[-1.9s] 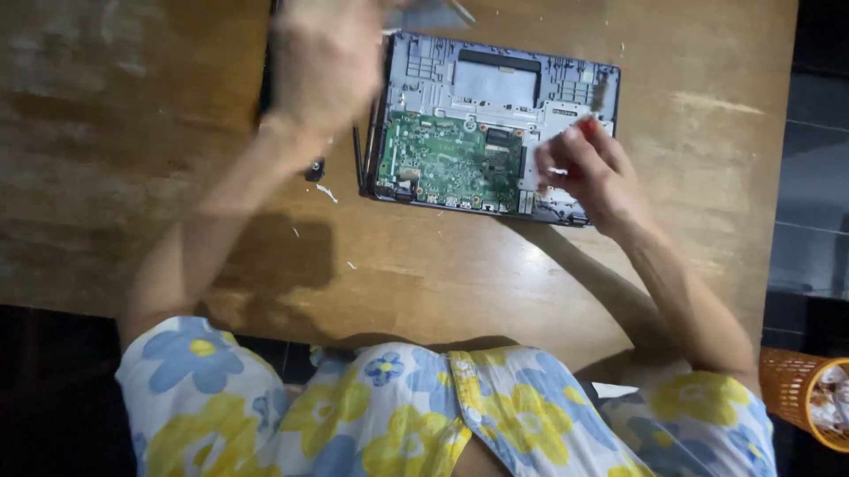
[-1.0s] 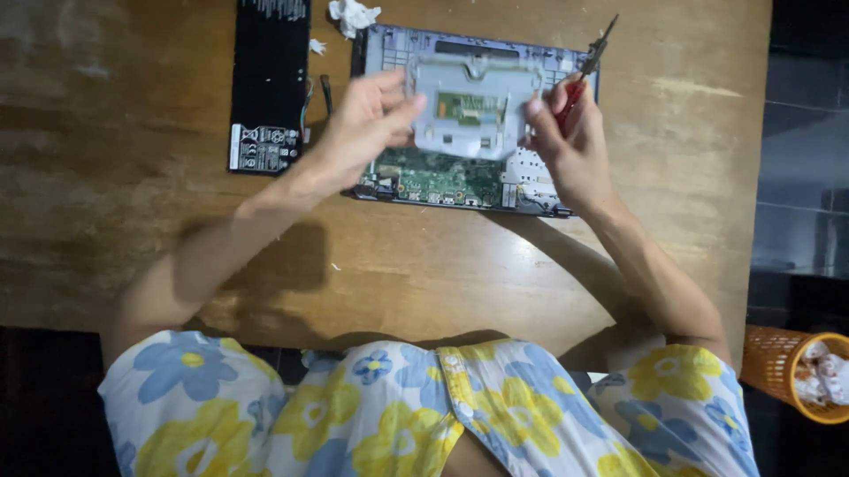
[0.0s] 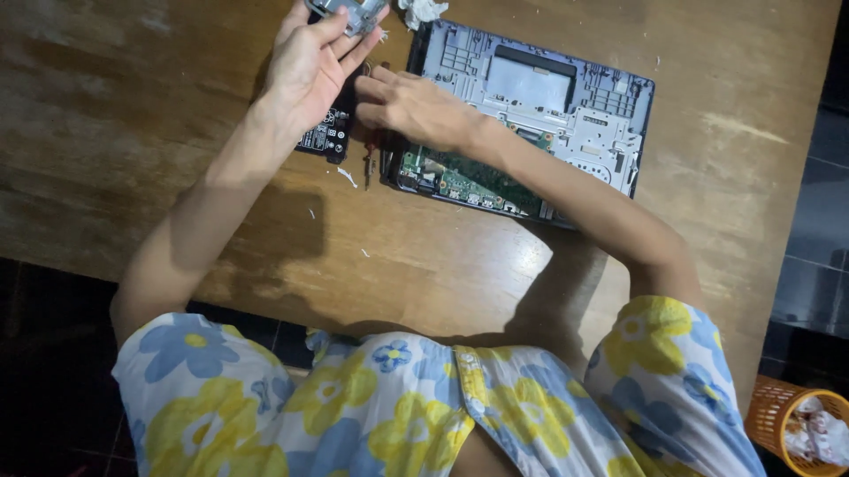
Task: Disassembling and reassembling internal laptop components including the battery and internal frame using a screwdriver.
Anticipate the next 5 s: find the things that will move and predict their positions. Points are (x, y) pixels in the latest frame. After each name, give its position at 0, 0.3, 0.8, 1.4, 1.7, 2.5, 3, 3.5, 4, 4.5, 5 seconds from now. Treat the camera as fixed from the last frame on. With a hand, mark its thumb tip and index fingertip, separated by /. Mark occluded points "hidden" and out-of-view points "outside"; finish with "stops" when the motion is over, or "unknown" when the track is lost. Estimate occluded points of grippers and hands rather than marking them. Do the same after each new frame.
gray laptop touchpad module: (348, 8) (352, 9) (367, 7) (378, 7) (488, 65) (519, 90) stops
thin black brush: (383, 143) (383, 143) (378, 115) (482, 98) (608, 77) (627, 94) (692, 63) (699, 56) (657, 96) (619, 112) (646, 114)
left hand: (348, 16)/outside (351, 15)/outside (364, 23)/outside (370, 35)/outside (464, 112)/(456, 56) (490, 127)/(484, 72) (487, 128)/(489, 75) (489, 129)/(491, 75) (487, 127)/(483, 69) stops
right hand: (373, 117)/(375, 121) (397, 106)/(389, 126) (388, 133)/(377, 146) (373, 139)/(378, 153) (539, 110)/(525, 109) (556, 117)/(540, 121) (599, 88)/(585, 96) (616, 78)/(605, 80) (581, 115)/(572, 112) (585, 127)/(570, 131) (592, 132)/(580, 130)

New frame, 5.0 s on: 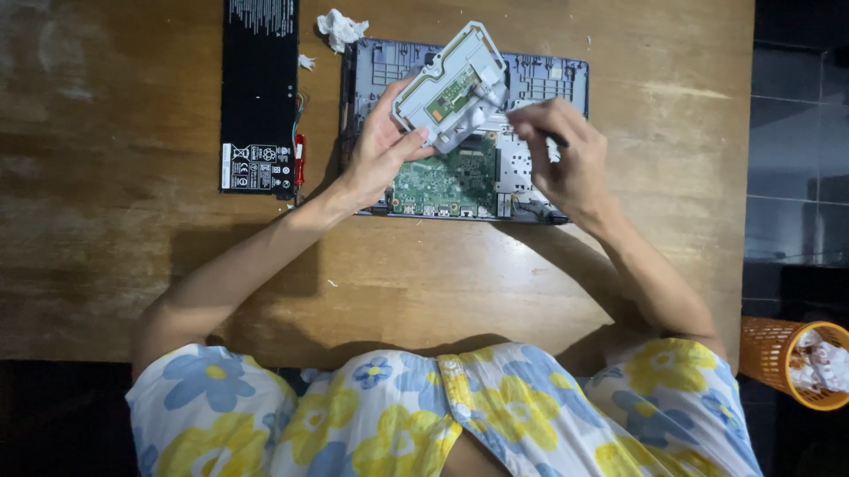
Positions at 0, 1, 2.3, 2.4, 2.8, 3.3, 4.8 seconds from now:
thin black brush: (524, 121) (491, 145) (563, 101) (556, 103) (574, 99) (547, 97) (515, 95)
left hand: (427, 133)/(413, 75) (412, 116)/(413, 80) (412, 113)/(426, 82) (411, 112)/(425, 81) (412, 111)/(425, 82) (412, 113)/(428, 85) (414, 115)/(431, 86)
right hand: (521, 124)/(509, 124) (483, 147)/(478, 146) (566, 108)/(549, 107) (568, 103)/(548, 105) (577, 103)/(558, 102) (548, 101)/(534, 103) (523, 92)/(506, 89)

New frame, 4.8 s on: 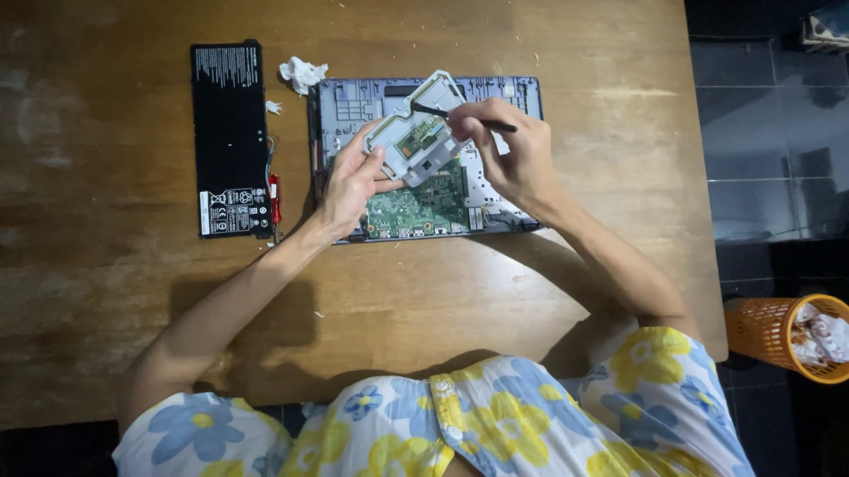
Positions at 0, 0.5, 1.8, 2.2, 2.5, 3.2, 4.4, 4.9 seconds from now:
thin black brush: (464, 119) (487, 102) (471, 115) (466, 133) (500, 113) (506, 129) (466, 140) (474, 149)
right hand: (471, 116)/(455, 115) (478, 107)/(466, 104) (475, 124)/(461, 123) (474, 129)/(459, 129) (505, 114)/(491, 116) (511, 124)/(496, 135) (468, 140)/(456, 143) (476, 154)/(472, 158)

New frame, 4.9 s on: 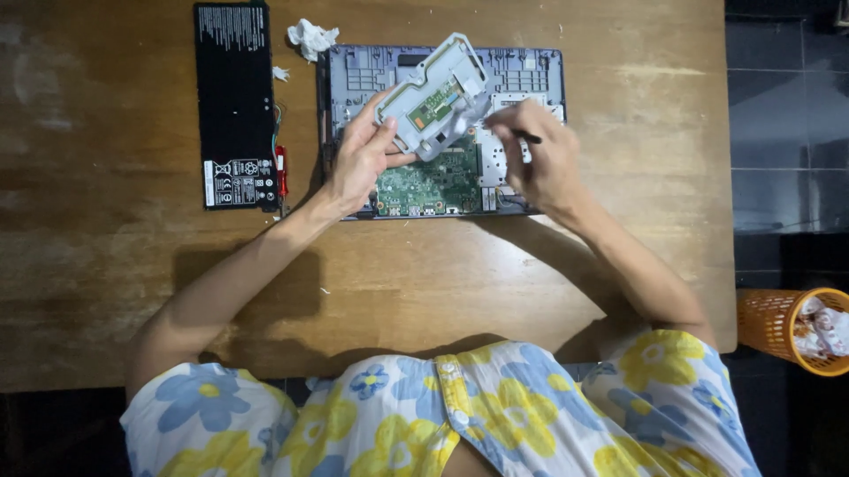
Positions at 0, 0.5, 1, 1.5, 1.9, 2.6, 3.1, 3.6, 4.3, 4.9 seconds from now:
gray laptop touchpad module: (432, 98) (429, 92) (429, 94) (424, 83) (408, 90) (225, 71) (340, 70) (339, 120) (401, 108) (437, 125)
thin black brush: (500, 125) (548, 137) (555, 108) (516, 117) (478, 129) (289, 134) stops
crumpled white tissue: (312, 38) (312, 38) (312, 38) (312, 38) (312, 38) (312, 38) (309, 30) (307, 23) (414, 130) (433, 95)
left hand: (395, 123)/(399, 88) (393, 122)/(392, 86) (399, 120)/(397, 81) (408, 130)/(431, 109) (394, 143)/(388, 136) (178, 46)/(259, 54) (262, 75)/(342, 74) (331, 144)/(336, 111) (400, 126)/(402, 105) (427, 139)/(433, 111)
right hand: (496, 131)/(491, 135) (549, 134)/(531, 131) (561, 121)/(540, 110) (540, 125)/(510, 111) (507, 127)/(484, 117) (337, 105)/(312, 112) (340, 54)/(350, 67) (299, 28)/(298, 28) (426, 128)/(414, 134) (446, 101)/(429, 101)

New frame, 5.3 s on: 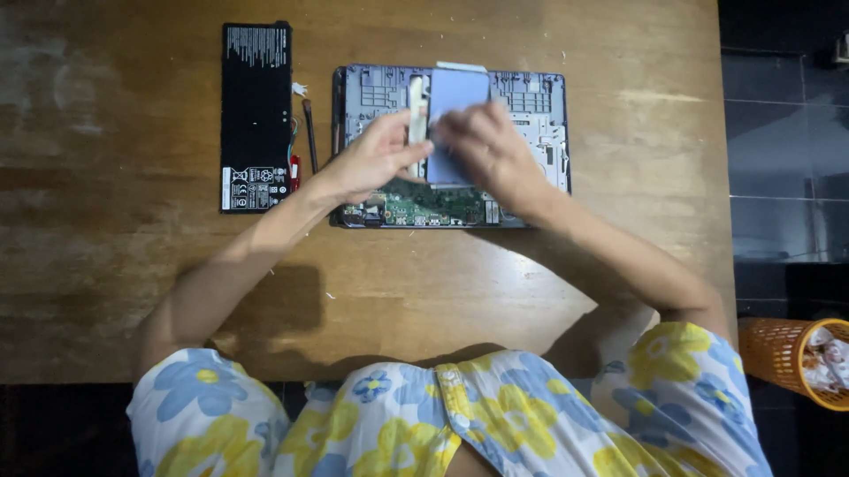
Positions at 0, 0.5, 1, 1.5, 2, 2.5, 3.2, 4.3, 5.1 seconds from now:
gray laptop touchpad module: (451, 122) (443, 114) (337, 51) (440, 102) (450, 95) (455, 95) stops
crumpled white tissue: (442, 130) (446, 152) (386, 31) (363, 38) stops
left hand: (432, 147)/(445, 111) (422, 141)/(429, 112) (324, 76)/(333, 44) (408, 114)/(447, 99) (366, 96)/(397, 73) (391, 108)/(409, 96) (395, 111)/(406, 106) (446, 122)/(453, 85) (450, 120)/(453, 88)
right hand: (457, 139)/(441, 125) (449, 166)/(441, 147) (388, 38)/(380, 35) (463, 83)/(450, 64) (470, 73)/(465, 67) (469, 75)/(467, 67) (512, 93)/(507, 73) (505, 102)/(495, 86) (510, 90)/(496, 80)

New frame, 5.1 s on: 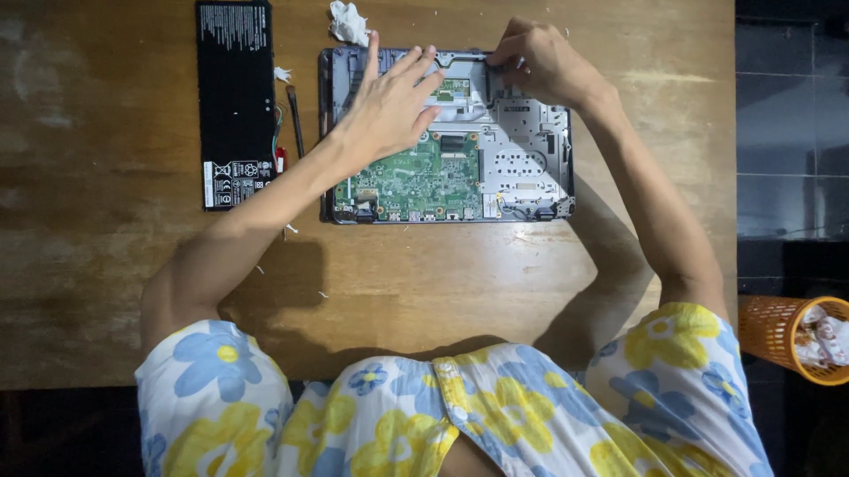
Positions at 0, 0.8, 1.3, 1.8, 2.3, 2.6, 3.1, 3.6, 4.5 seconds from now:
left hand: (441, 110)/(444, 74) (468, 121)/(463, 69) (469, 121)/(461, 70) (400, 80)/(422, 46) (396, 87)/(407, 62) (394, 88)/(406, 63) (392, 87)/(414, 63) (442, 111)/(430, 66) (431, 107)/(440, 88)
right hand: (505, 77)/(489, 66) (504, 82)/(488, 67) (498, 86)/(491, 82) (490, 102)/(495, 81) (490, 100)/(490, 75) (491, 99)/(490, 76) (489, 103)/(484, 58) (464, 106)/(454, 65) (464, 101)/(459, 89)

